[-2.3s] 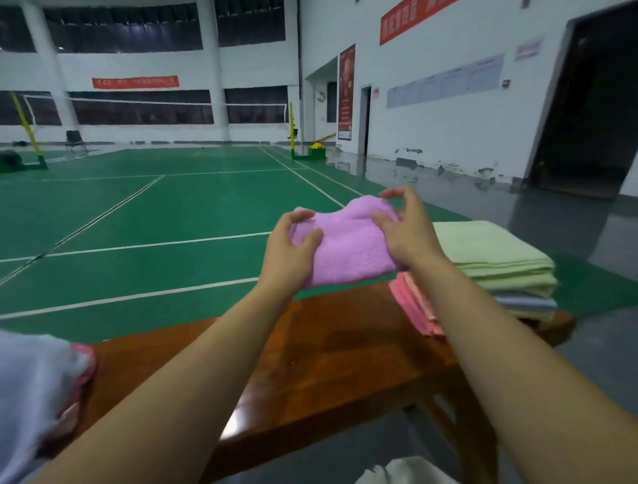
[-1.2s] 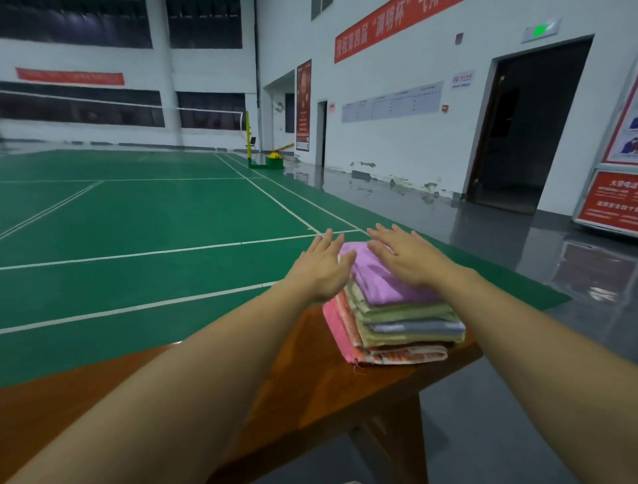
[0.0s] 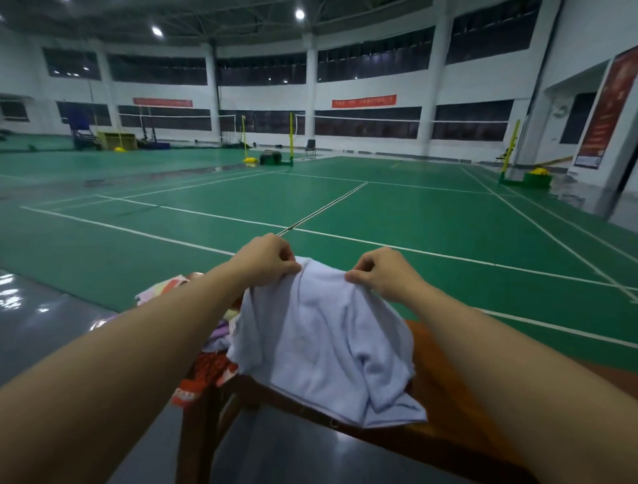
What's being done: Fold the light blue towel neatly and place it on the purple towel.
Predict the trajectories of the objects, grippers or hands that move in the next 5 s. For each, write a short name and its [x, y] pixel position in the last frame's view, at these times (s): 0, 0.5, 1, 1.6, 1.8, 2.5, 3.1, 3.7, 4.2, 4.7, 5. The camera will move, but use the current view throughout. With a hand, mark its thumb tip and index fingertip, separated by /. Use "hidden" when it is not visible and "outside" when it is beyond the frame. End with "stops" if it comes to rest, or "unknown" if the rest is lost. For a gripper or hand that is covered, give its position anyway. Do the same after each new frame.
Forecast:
light blue towel: [324, 339] [364, 336] [400, 363] [405, 372] [433, 382] [478, 399] [483, 398] [466, 390] [469, 400] [489, 415] [486, 416]
left hand: [299, 265]/[289, 267] [413, 262]/[404, 263] [466, 311]/[467, 315] [535, 398]/[523, 368] [571, 393]/[551, 382] [452, 321]/[433, 332] [505, 337]/[496, 334] [547, 408]/[537, 376] [590, 429]/[589, 417] [440, 327]/[430, 325] [432, 319]/[403, 323]
right hand: [345, 277]/[357, 282] [466, 292]/[477, 303] [562, 353]/[566, 365] outside outside outside outside outside outside outside [597, 367]/[608, 361]

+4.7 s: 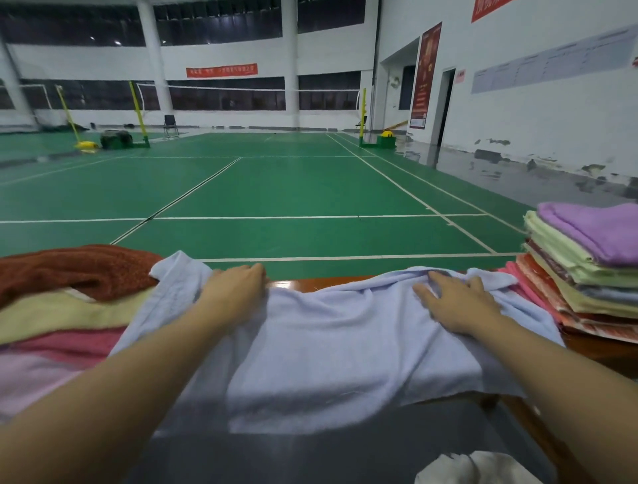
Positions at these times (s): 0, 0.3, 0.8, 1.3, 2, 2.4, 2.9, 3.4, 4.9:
light blue towel: [319, 349] [318, 351] [318, 339] [318, 339] [326, 340] [329, 341] [333, 339] [322, 340] [333, 342]
left hand: [266, 281]/[258, 282] [259, 275]/[232, 288] [256, 272]/[247, 247] [246, 254]/[226, 261] [306, 275]/[295, 272] [330, 300]/[315, 278] [328, 293]/[310, 275] [368, 312]/[352, 289] [267, 267]/[266, 305]
right hand: [419, 283]/[430, 274] [395, 277]/[406, 270] [392, 278]/[406, 264] [422, 257]/[445, 252] [415, 265]/[433, 262] [421, 277]/[434, 272] [503, 300]/[514, 294] [485, 281]/[489, 266] [268, 251]/[281, 251]

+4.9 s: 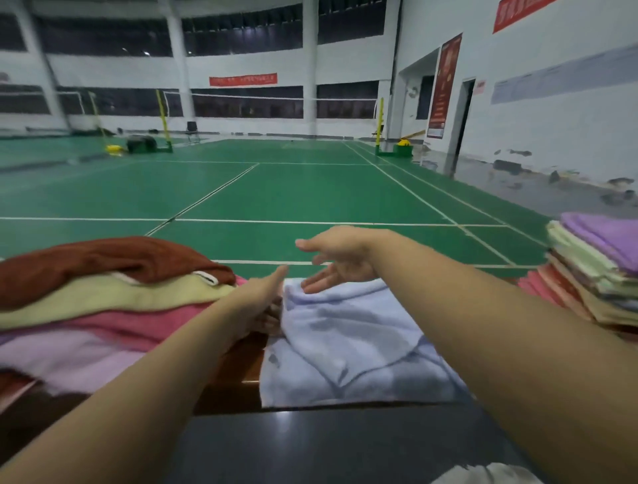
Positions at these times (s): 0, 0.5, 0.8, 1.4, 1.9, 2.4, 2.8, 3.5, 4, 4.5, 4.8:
light blue towel: [354, 339] [364, 348] [369, 340] [363, 349] [371, 344] [367, 349] [359, 345] [364, 345] [366, 343] [371, 344] [374, 342]
left hand: [292, 265]/[290, 301] [344, 330]/[340, 318] [341, 379]/[334, 362] [329, 330]/[301, 362] [349, 349]/[345, 319] [320, 297]/[307, 292] [306, 276]/[303, 272] [345, 323]/[330, 305] [325, 305]/[317, 287] [293, 317]/[288, 302] [290, 318]/[286, 307]
right hand: [295, 249]/[306, 250] [360, 322]/[369, 326] [387, 354]/[389, 335] [386, 322]/[399, 356] [387, 327]/[388, 314] [376, 304]/[377, 304] [363, 296]/[360, 298] [383, 322]/[375, 300] [395, 291]/[383, 289] [451, 321]/[444, 306] [451, 317]/[453, 313]

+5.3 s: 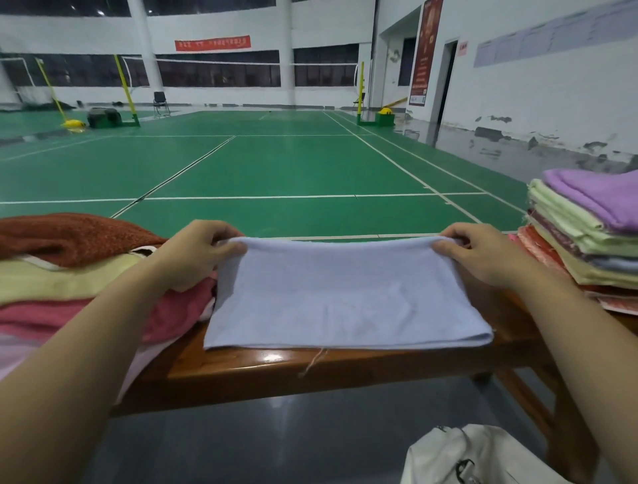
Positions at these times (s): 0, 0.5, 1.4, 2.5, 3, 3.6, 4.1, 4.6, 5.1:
light blue towel: [344, 291] [343, 232] [362, 288] [362, 288] [307, 296] [312, 286] [313, 265] [328, 256] [467, 190]
left hand: [244, 245]/[244, 246] [239, 184]/[237, 176] [321, 259]/[318, 258] [363, 262]/[355, 242] [246, 243]/[235, 265] [285, 249]/[264, 257] [271, 237]/[281, 239] [299, 249]/[292, 220] [427, 189]/[410, 165]
right hand: [433, 242]/[435, 246] [451, 189]/[451, 194] [422, 256]/[457, 263] [399, 228]/[393, 215] [280, 208]/[284, 219] [341, 251]/[357, 262] [347, 228]/[346, 227] [342, 265]/[359, 215] [485, 188]/[500, 139]

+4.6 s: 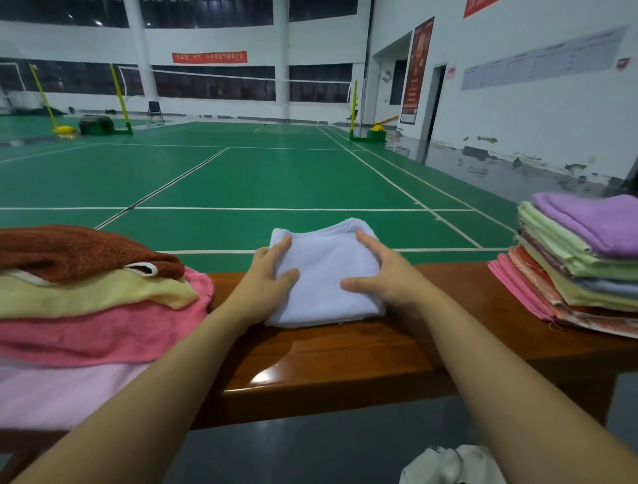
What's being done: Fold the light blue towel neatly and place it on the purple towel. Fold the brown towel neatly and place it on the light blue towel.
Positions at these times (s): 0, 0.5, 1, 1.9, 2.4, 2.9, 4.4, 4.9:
light blue towel: [325, 274] [460, 213] outside [617, 211] stops
brown towel with white trim: [80, 253] [80, 253] [80, 253] [80, 253] outside outside [292, 313] [319, 267]
left hand: [296, 266]/[288, 236] [423, 210]/[406, 186] [592, 194]/[556, 184] [352, 200]/[334, 180] [51, 228]/[38, 223] [15, 217]/[14, 227] [247, 300]/[230, 317] [229, 212]/[225, 233]
right hand: [339, 283]/[356, 233] [480, 211]/[492, 164] outside [376, 188]/[370, 165] [109, 242]/[126, 232] [129, 201]/[136, 212] [393, 297]/[406, 308] [423, 210]/[411, 228]

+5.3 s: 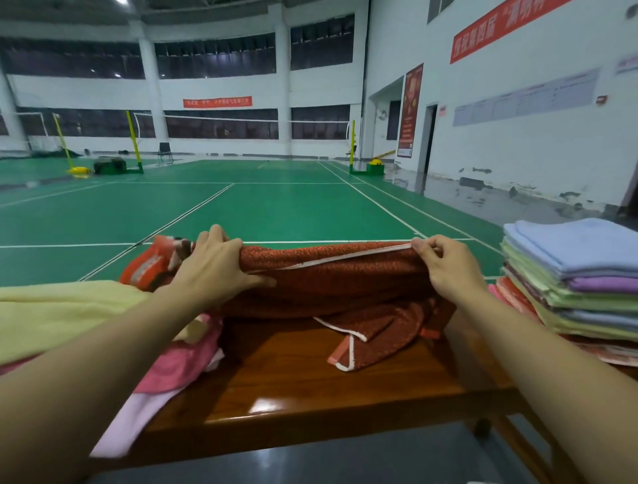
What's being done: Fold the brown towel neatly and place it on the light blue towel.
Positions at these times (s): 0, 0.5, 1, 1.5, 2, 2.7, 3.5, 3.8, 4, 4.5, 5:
brown towel with white trim: [329, 289] [341, 288] [354, 234] [354, 271] [362, 360] [356, 368] [339, 368] [354, 362] [380, 356] [372, 360] [326, 371]
left hand: [277, 282]/[238, 267] [267, 260]/[264, 252] [255, 162]/[258, 178] [253, 245]/[241, 263] [328, 308]/[316, 317] [320, 349]/[292, 324] [388, 342]/[363, 312] [430, 346]/[399, 314] [484, 339]/[448, 308] [316, 275]/[317, 290] [247, 337]/[216, 367]
right hand: [413, 237]/[415, 255] [424, 236]/[426, 250] [418, 168]/[426, 190] [426, 257]/[446, 276] [445, 307]/[456, 307] [492, 312]/[522, 312] [466, 310]/[455, 291] [497, 270]/[486, 241] [512, 260]/[501, 228] [394, 259]/[378, 228] [308, 305]/[308, 318]

